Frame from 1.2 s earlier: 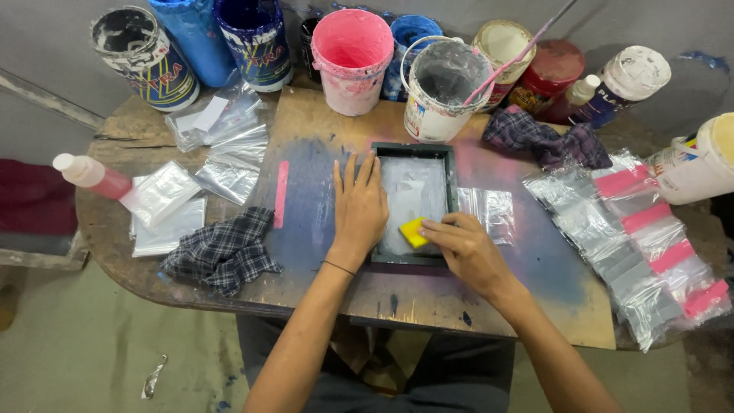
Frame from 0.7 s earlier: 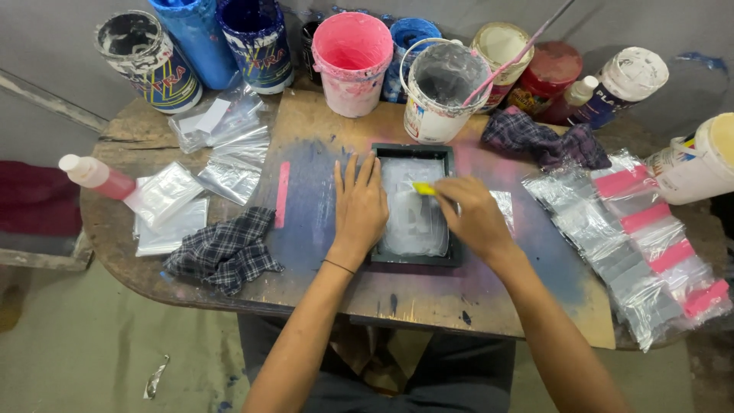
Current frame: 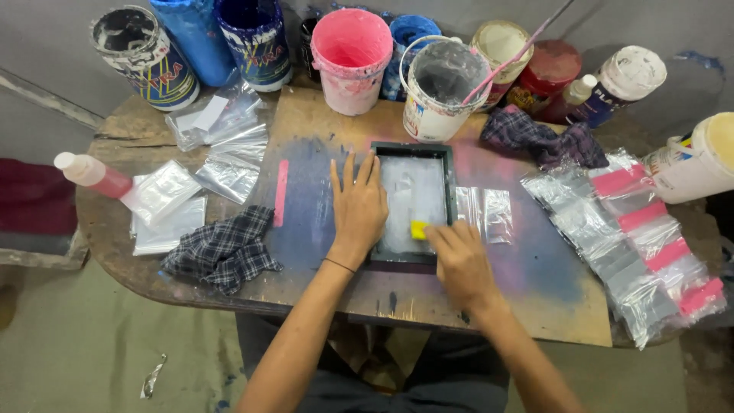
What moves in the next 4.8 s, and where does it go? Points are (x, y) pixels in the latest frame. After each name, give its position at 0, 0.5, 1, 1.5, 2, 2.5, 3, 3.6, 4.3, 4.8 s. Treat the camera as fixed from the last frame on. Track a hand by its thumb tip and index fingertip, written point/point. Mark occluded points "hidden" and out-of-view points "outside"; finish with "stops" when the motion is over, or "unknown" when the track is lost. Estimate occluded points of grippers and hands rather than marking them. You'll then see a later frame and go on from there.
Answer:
small yellow squeegee: (421, 231) (415, 169) (409, 237) (415, 170) (408, 227) (411, 178) (409, 208) (410, 236) (405, 172) (411, 232)
right hand: (438, 244)/(424, 232) (424, 170)/(420, 168) (429, 241)/(415, 238) (426, 171)/(419, 169) (429, 232)/(414, 228) (424, 180)/(415, 174) (424, 217)/(414, 212) (426, 242)/(415, 237) (413, 172)/(407, 171) (419, 239)/(410, 239)

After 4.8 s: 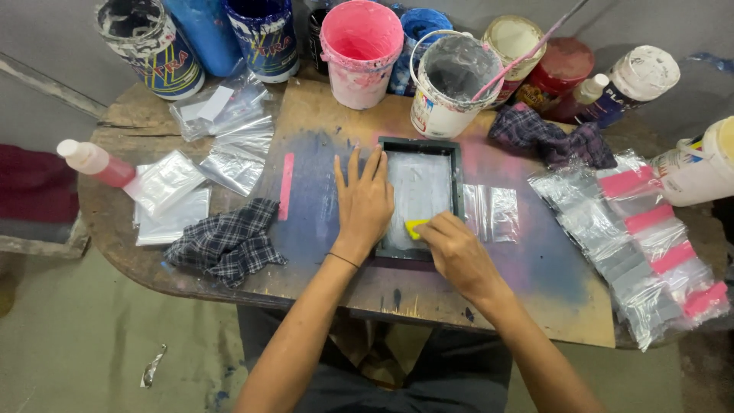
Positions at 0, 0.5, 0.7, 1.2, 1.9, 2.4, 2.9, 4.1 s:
small yellow squeegee: (416, 229) (422, 181) (415, 171) (418, 223) (416, 163) (419, 228) (424, 185) (428, 171)
right hand: (424, 236)/(415, 236) (429, 183)/(422, 181) (423, 172)/(416, 172) (429, 233)/(417, 229) (430, 163)/(419, 163) (430, 236)/(418, 235) (431, 188)/(423, 183) (433, 176)/(428, 172)

